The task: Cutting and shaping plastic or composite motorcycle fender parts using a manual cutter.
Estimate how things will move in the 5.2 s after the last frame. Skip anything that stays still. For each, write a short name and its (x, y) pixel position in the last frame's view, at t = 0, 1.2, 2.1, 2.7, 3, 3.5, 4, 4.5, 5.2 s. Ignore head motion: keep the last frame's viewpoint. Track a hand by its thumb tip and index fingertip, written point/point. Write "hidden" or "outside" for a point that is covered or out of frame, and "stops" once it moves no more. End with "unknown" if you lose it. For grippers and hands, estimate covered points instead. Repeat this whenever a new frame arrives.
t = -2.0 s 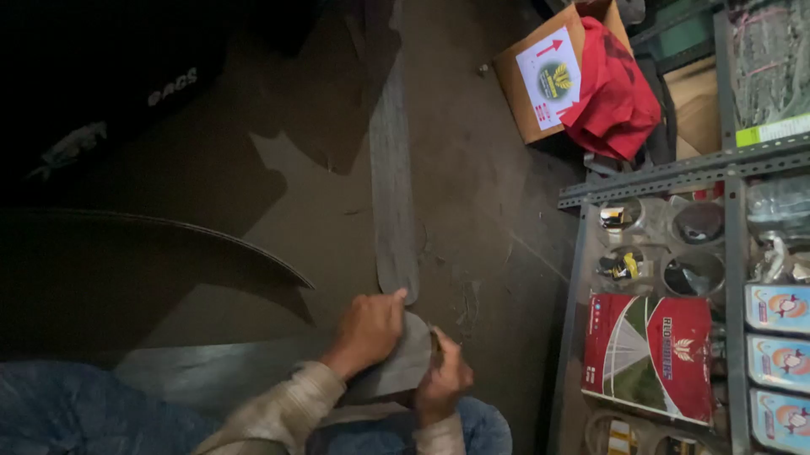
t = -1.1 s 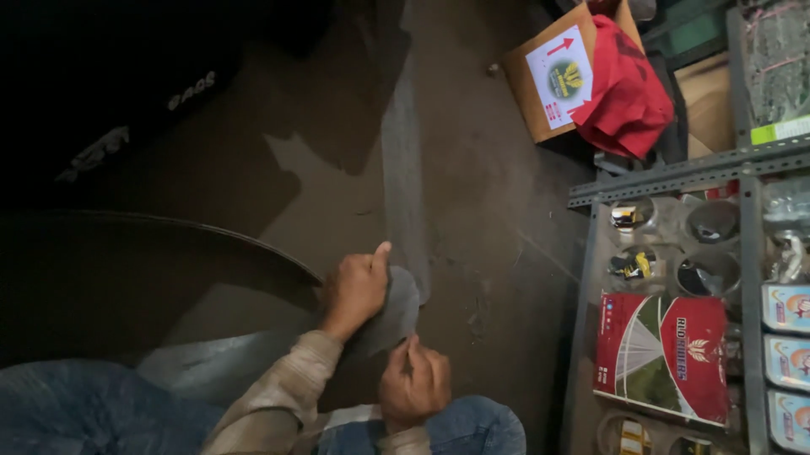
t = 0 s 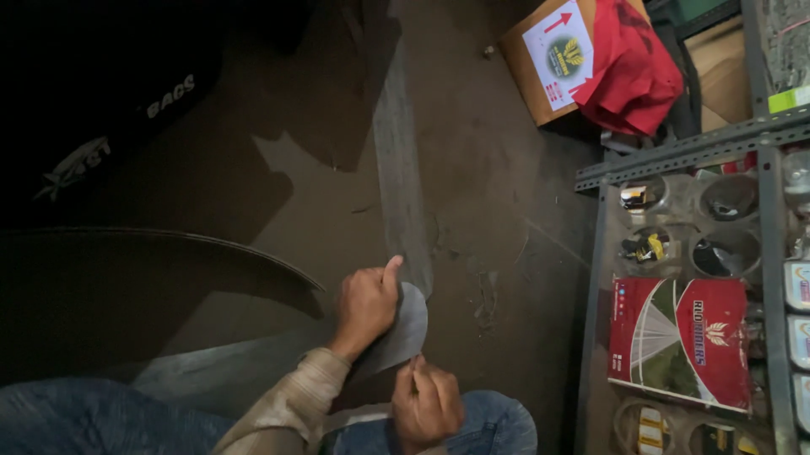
grey plastic strip with rounded end: (240, 369) (236, 365) (268, 355) (195, 417) (176, 430) (189, 443) (185, 427) (191, 433) (169, 402)
cutter blade with yellow grip: (415, 360) (427, 354) (408, 364) (417, 349) (396, 361) (384, 349) (401, 361) (388, 354) (425, 343)
left hand: (397, 261)/(381, 295) (402, 267)/(394, 305) (399, 259)/(382, 270) (331, 330)/(321, 329) (321, 348)/(320, 339) (327, 361)/(328, 351) (326, 352)/(327, 342) (329, 360)/(330, 349) (343, 335)/(300, 323)
right hand: (413, 357)/(416, 361) (440, 335)/(439, 344) (419, 350)/(410, 354) (419, 356)/(425, 347) (393, 379)/(393, 363) (378, 371)/(381, 354) (399, 377)/(400, 362) (386, 373)/(389, 354) (421, 341)/(422, 327)

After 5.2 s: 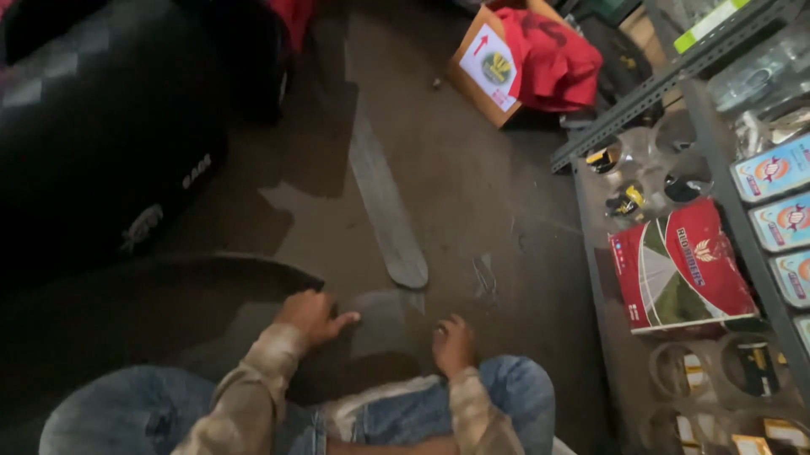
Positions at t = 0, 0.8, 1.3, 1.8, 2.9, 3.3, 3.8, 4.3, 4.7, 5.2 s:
grey plastic strip with rounded end: (228, 344) (212, 379) (451, 375) (455, 317) (439, 182) (402, 151) (421, 199) stops
grey plastic strip with square end: hidden hidden hidden hidden (123, 267) (146, 275) (230, 188) (193, 369) (145, 350) (200, 362)
cutter blade with yellow grip: (442, 329) (454, 354) stops
small grey curved plastic offcut: (416, 302) (416, 302) (416, 302) (416, 302) (416, 302) (416, 302) (416, 302) (416, 302) (416, 302) (430, 318)
left hand: (356, 316)/(325, 316) (369, 317)/(344, 315) (382, 381)/(398, 301) (298, 316)/(309, 292) (240, 268)/(245, 244) (240, 257)/(255, 255) (197, 224)/(185, 206) (340, 344)/(329, 321) (297, 332)/(285, 319) (320, 332)/(307, 321)
right hand: (438, 327)/(439, 317) (406, 362)/(420, 331) unknown

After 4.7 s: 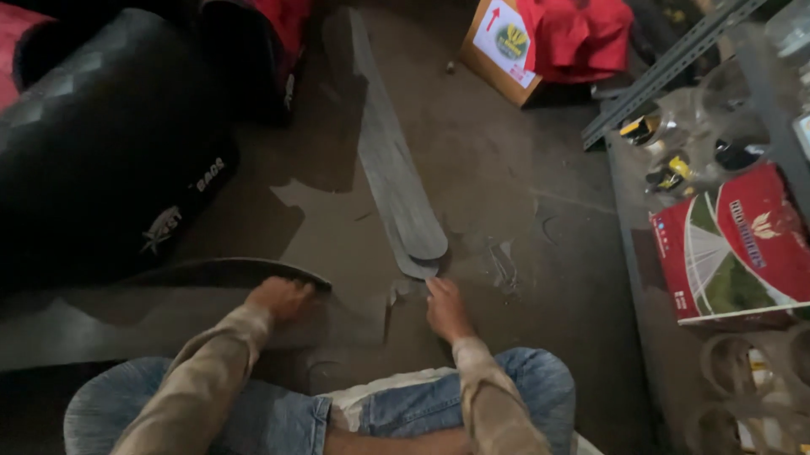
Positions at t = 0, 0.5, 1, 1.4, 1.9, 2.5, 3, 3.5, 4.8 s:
grey plastic strip with square end: (177, 324) (225, 336) (272, 350) (284, 346) (287, 346) (287, 349) (289, 345) (291, 346) (337, 349)
cutter blade with yellow grip: (451, 313) (451, 313) (451, 313) (451, 313) (451, 313) (451, 313) (451, 313) (451, 313) (414, 294)
small grey curved plastic offcut: (409, 289) (434, 283) (403, 304) (402, 288) (406, 289) (406, 288) (431, 281) hidden hidden
left hand: (311, 305)/(301, 294) (334, 304)/(322, 295) (347, 315)/(344, 303) (402, 335)/(390, 279) (403, 332)/(389, 281) (403, 333)/(389, 280) (405, 331)/(391, 280) (406, 328)/(390, 279) (402, 276)/(405, 266)
right hand: (430, 298)/(429, 280) (452, 298)/(451, 295) (420, 316)/(423, 316) (422, 315)/(429, 317) (437, 320)/(435, 318) (432, 322)/(434, 320) (445, 297)/(442, 289) (484, 301)/(488, 294) (424, 295)/(422, 298)

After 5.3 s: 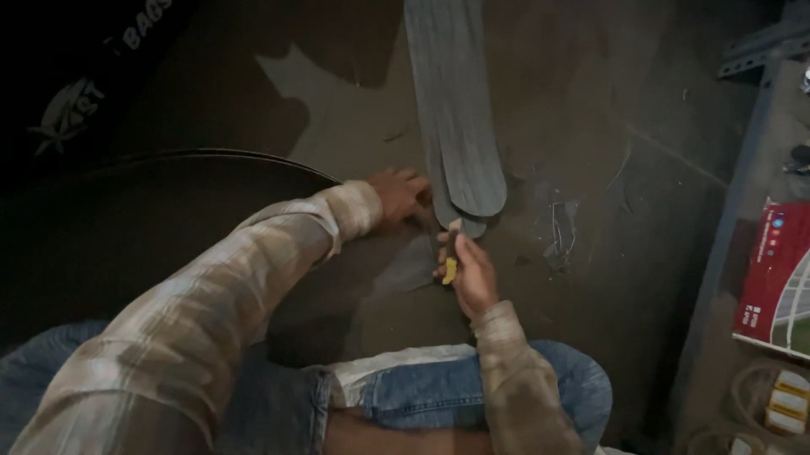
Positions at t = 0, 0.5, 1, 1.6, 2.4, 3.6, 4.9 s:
cutter blade with yellow grip: (452, 253) (442, 248) (417, 234) (416, 239) (423, 248) (426, 257) (430, 283)
left hand: (413, 232)/(431, 229) (408, 238)/(424, 233) (409, 244)/(425, 237) (410, 246)/(423, 239) (406, 247)/(420, 237) (407, 246)/(424, 242) (410, 245)/(415, 232)
right hand: (457, 239)/(442, 238) (439, 254)/(436, 248) (429, 256)/(422, 245) (431, 262)/(418, 238) (443, 275)/(429, 248) (438, 285)/(435, 261) (430, 297)/(433, 295)

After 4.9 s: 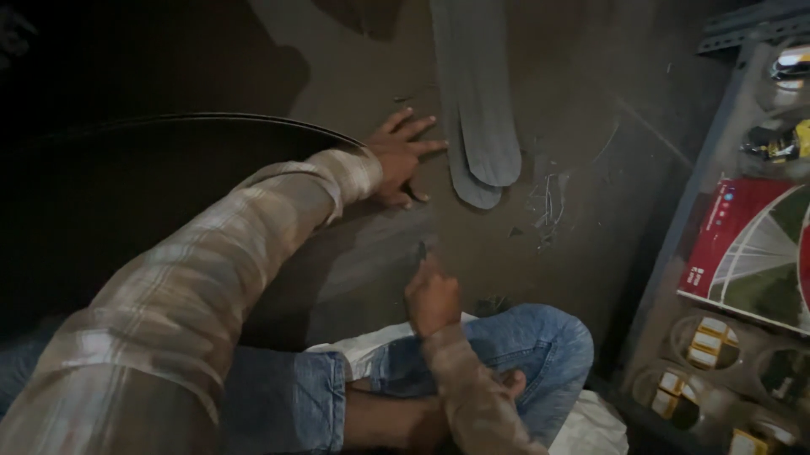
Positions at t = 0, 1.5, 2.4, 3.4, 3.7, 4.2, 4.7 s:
grey plastic strip with square end: (323, 259) (341, 259) (342, 259) (297, 253) (274, 260) stops
cutter blade with yellow grip: (423, 253) (427, 270) (455, 275) (447, 207) (424, 197) (415, 201) (413, 202)
left hand: (399, 209)/(404, 195) (415, 217)/(436, 200) (416, 234)/(444, 188) (392, 263)/(385, 218) stops
right hand: (419, 264)/(422, 261) (422, 272)/(424, 274) (450, 279)/(446, 273) (448, 211)/(449, 205) (424, 202)/(425, 196) (418, 202)/(422, 201) (418, 204)/(419, 201)

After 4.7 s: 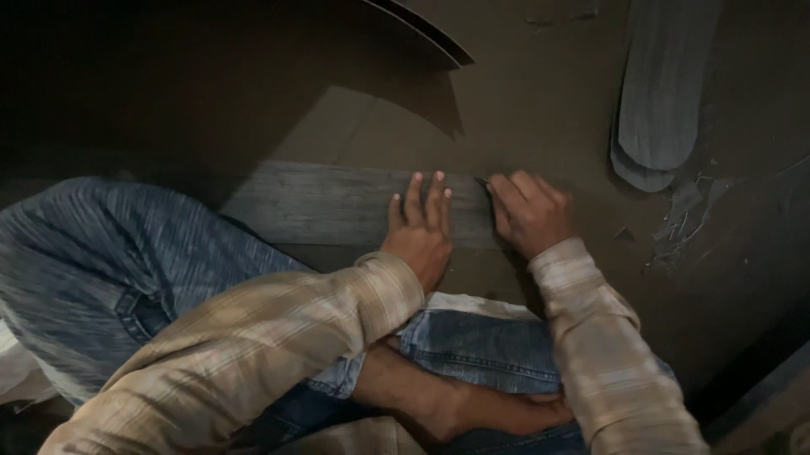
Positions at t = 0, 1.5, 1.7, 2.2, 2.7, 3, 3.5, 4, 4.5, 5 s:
grey plastic strip with square end: (304, 202) (314, 202) (314, 200) (309, 204) (298, 235) (259, 254) (236, 243) (233, 244) (238, 248) (250, 238)
cutter blade with yellow grip: (486, 185) (512, 203) (512, 204) (514, 222) (589, 283) (569, 292) stops
left hand: (434, 239)/(442, 191) (434, 230)/(444, 187) (439, 232)/(444, 186) (444, 246)/(447, 192) (490, 259)/(473, 220) (493, 284)/(491, 263) (468, 333)/(475, 322) (470, 344)/(479, 329) (478, 345)/(480, 325) (481, 320)/(486, 306)
right hand: (493, 187)/(495, 184) (513, 211)/(515, 208) (510, 213)/(513, 211) (515, 228)/(518, 224) (592, 278)/(610, 261) (497, 309)/(540, 283) (466, 334)/(494, 321) (488, 358)/(511, 350) (501, 359)/(512, 342) (536, 303)/(523, 297)

